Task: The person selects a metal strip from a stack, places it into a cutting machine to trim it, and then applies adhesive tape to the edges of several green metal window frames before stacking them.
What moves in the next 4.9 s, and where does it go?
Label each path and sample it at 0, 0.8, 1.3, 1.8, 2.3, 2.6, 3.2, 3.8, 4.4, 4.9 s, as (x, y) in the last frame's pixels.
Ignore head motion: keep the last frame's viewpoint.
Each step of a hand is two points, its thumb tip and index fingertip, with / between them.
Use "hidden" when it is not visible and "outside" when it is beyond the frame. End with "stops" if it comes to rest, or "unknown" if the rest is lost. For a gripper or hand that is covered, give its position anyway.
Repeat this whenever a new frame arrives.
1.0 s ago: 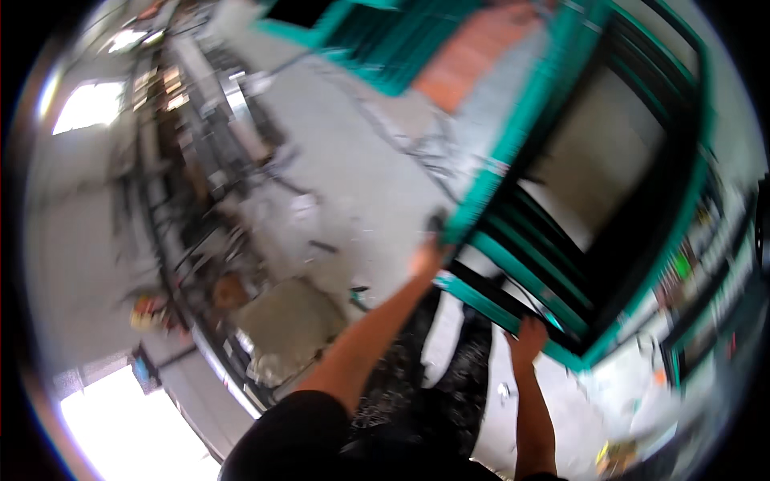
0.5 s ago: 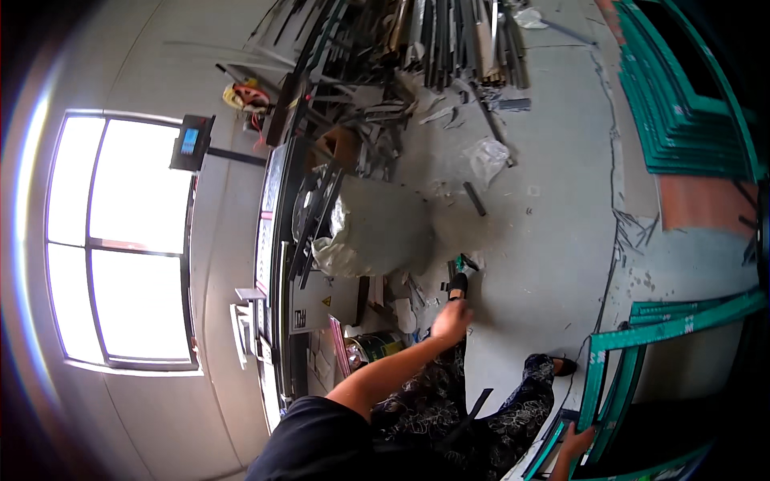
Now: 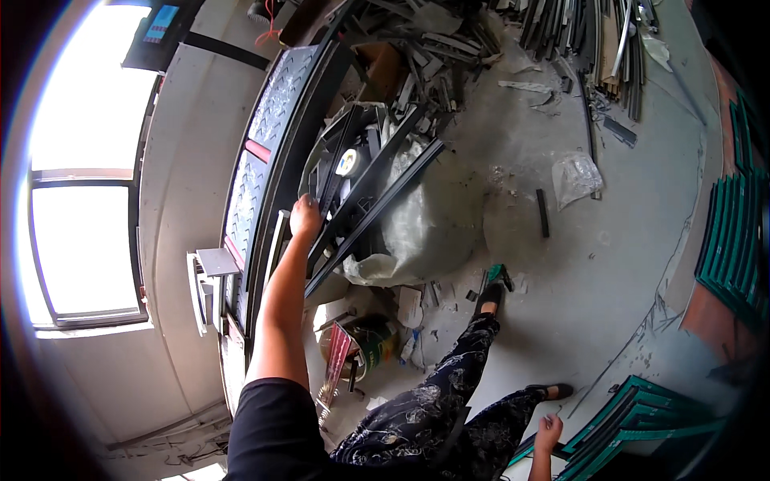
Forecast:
short dark metal strip: (332, 162) (282, 145) (626, 472) outside (595, 475) (591, 472) (587, 465) (592, 455) (588, 453) (595, 441)
left hand: (318, 201)/(311, 196) (280, 159)/(280, 154) (605, 474)/(609, 467) (595, 477)/(613, 472) (603, 460)/(615, 451) (607, 456)/(616, 449) (593, 458)/(617, 449) (607, 446)/(612, 450) (606, 441)/(617, 452) (538, 456)/(559, 453)
right hand: (541, 420)/(549, 417) (519, 403)/(524, 399) outside/(596, 480) outside outside outside (575, 480)/(573, 477) outside outside (556, 475)/(577, 476)

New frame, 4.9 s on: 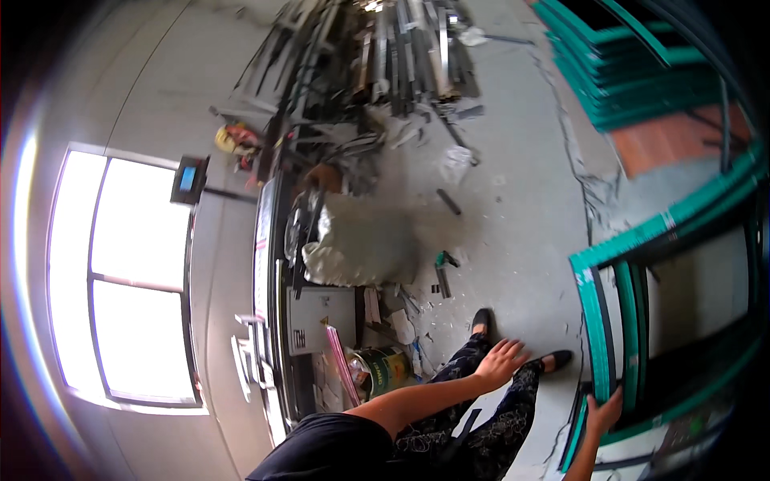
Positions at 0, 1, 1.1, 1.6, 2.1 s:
long dark metal strip: hidden (284, 256) (283, 254) (272, 216) (254, 45)
left hand: (512, 369)/(530, 351) (286, 310)/(281, 312) (285, 311)/(279, 315) (273, 321)/(275, 330) (304, 283)/(335, 277)
right hand: (590, 401)/(622, 387) (411, 352)/(417, 349) (427, 353)/(433, 351) (334, 322)/(341, 317) (276, 280)/(293, 268)

